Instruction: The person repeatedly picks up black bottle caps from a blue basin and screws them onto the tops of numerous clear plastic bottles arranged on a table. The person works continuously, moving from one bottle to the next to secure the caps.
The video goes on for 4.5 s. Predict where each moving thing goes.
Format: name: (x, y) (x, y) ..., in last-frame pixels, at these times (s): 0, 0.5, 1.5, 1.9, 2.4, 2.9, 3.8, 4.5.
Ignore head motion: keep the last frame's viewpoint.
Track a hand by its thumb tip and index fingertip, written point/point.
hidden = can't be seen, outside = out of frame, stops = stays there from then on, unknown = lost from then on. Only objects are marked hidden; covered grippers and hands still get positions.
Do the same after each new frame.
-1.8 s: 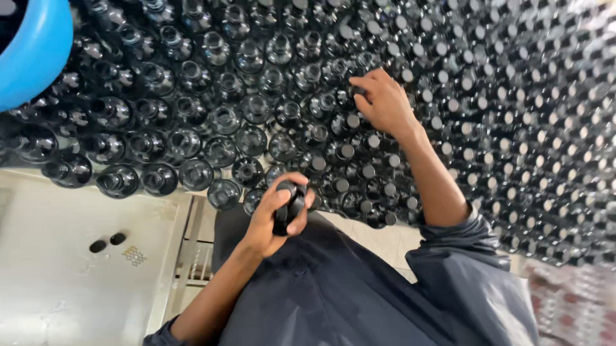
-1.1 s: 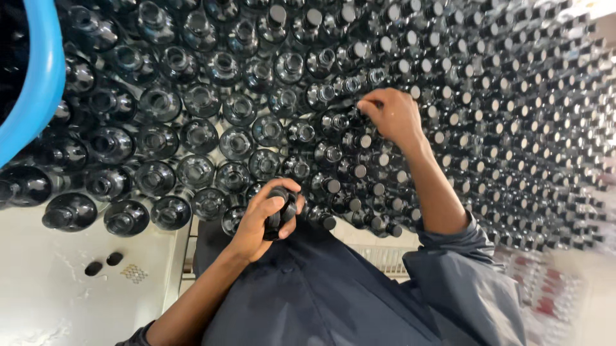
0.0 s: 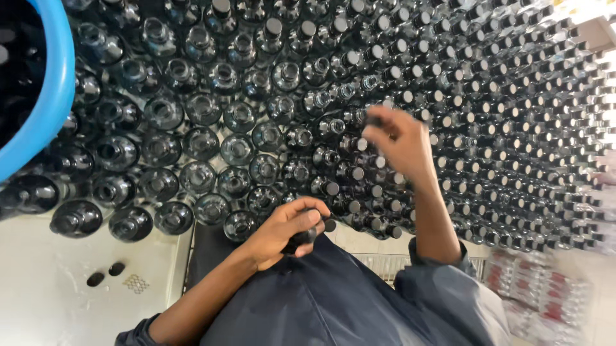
handful of black bottle caps: (301, 232) (297, 225) (312, 228) (312, 230) (321, 227) (323, 247) (248, 246) (237, 210)
black bottle cap: (375, 120) (369, 115) (370, 118) (368, 114) (366, 119) (380, 135) hidden hidden
black bottle cap: hidden hidden hidden hidden hidden (349, 226) (375, 83) (372, 89)
left hand: (317, 216)/(326, 211) (307, 206)/(316, 201) (316, 204)/(326, 200) (316, 210)/(324, 205) (325, 206)/(335, 201) (328, 229)/(341, 210) (248, 226)/(263, 218) (238, 191)/(254, 186)
right hand: (359, 139)/(363, 119) (362, 119)/(363, 101) (357, 114)/(359, 115) (361, 109)/(354, 107) (360, 116)/(355, 110) (348, 216)/(340, 196) (380, 74)/(370, 77) (373, 83)/(370, 89)

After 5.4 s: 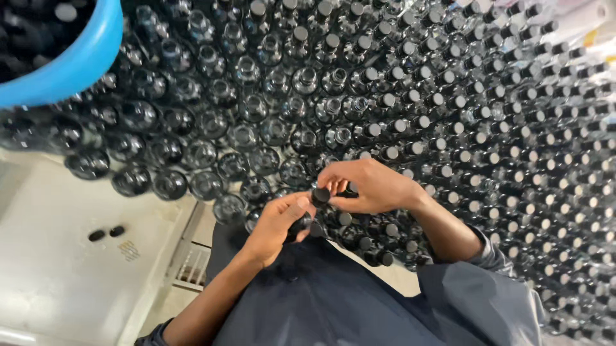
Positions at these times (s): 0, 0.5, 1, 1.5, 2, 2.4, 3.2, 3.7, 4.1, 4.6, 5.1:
handful of black bottle caps: (299, 222) (293, 231) (262, 223) (248, 204) (274, 192) (272, 202) (253, 203) (252, 199) (262, 193) (271, 206) (253, 213)
black bottle cap: (321, 196) (373, 99) (371, 94) (366, 106) (356, 97) hidden hidden hidden hidden hidden hidden
black bottle cap: hidden hidden hidden hidden hidden (311, 145) (337, 107) (341, 104) (334, 102) (330, 104) hidden
black bottle cap: hidden hidden hidden hidden hidden hidden hidden hidden hidden (264, 173) (344, 73)
left hand: (307, 201)/(318, 201) (296, 205)/(310, 198) (264, 198)/(278, 194) (250, 177)/(265, 176) (268, 159)/(277, 170) (267, 172)/(281, 183) (248, 175)/(261, 183) (248, 172)/(260, 181) (256, 160)/(272, 169) (253, 168)/(290, 190) (233, 176)/(260, 174)
right hand: (329, 198)/(318, 187) (360, 111)/(366, 92) (359, 102)/(365, 87) (359, 102)/(362, 105) (274, 197)/(275, 167) (310, 150)/(316, 130) (333, 111)/(335, 91) (335, 102)/(336, 103) (329, 99)/(335, 98) (282, 173)/(273, 161) (356, 69)/(345, 68)

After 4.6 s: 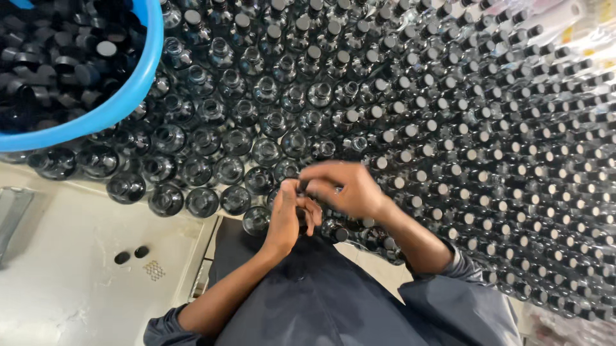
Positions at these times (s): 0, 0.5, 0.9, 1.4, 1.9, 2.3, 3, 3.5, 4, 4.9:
handful of black bottle caps: (301, 215) (282, 223) (279, 219) (281, 210) (282, 191) (277, 198) (254, 204) (252, 199) hidden hidden
black bottle cap: (304, 185) (357, 87) (356, 88) (359, 91) (343, 89) (343, 89) hidden hidden hidden hidden
black bottle cap: hidden hidden hidden hidden hidden (286, 194) (334, 89) (333, 95) hidden hidden
black bottle cap: hidden hidden hidden hidden hidden hidden hidden hidden (282, 146) (297, 87)
left hand: (284, 180)/(317, 199) (262, 189)/(285, 186) (262, 185)/(283, 184) (269, 173)/(289, 176) (273, 160)/(287, 164) (264, 175)/(279, 181) (244, 183)/(256, 187) (245, 177)/(255, 181) (259, 173)/(272, 158) (43, 96)/(40, 54)
right hand: (311, 183)/(301, 173) (364, 82)/(354, 81) (358, 80)/(354, 86) (354, 90)/(355, 92) (335, 103)/(344, 85) (284, 194)/(278, 179) (326, 86)/(344, 93) (327, 89)/(330, 91) (286, 146)/(284, 126) (285, 98)/(294, 83)

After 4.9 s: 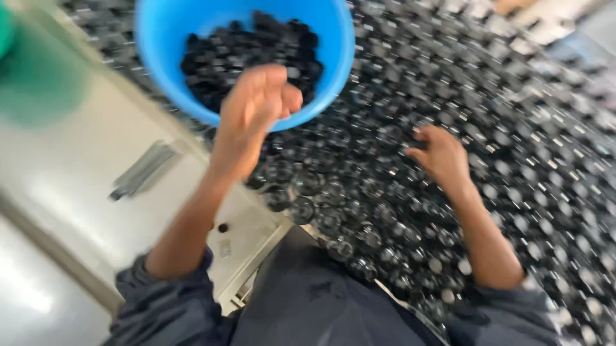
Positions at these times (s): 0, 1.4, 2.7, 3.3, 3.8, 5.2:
black bottle cap: (420, 144) (410, 153) hidden hidden hidden hidden
handful of black bottle caps: hidden outside (395, 183) (358, 188) (361, 177) (378, 261)
black bottle cap: hidden hidden (411, 212) (470, 220) (458, 212) hidden
left hand: (280, 101)/(286, 71) outside (395, 174)/(385, 161) (358, 174)/(352, 162) (360, 165)/(356, 154) (380, 247)/(388, 242)
right hand: (404, 150)/(418, 139) (411, 149)/(414, 150) (410, 217)/(419, 198) (467, 217)/(466, 209) (457, 210)/(453, 206) (454, 236)/(448, 223)

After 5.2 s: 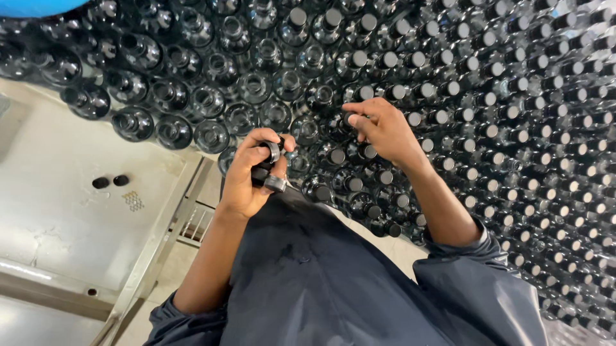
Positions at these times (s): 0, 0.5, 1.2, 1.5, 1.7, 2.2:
handful of black bottle caps: (269, 166) (251, 147) (258, 140) stops
left hand: (267, 150)/(276, 143) (252, 129)/(260, 123) (261, 122)/(270, 116) (260, 122)/(269, 116) (258, 125)/(267, 117) (257, 127)/(265, 119)
right hand: (355, 119)/(348, 106) (345, 123)/(343, 113) (344, 135)/(350, 118) (361, 138)/(346, 126) (358, 139)/(344, 130) (361, 135)/(347, 125)

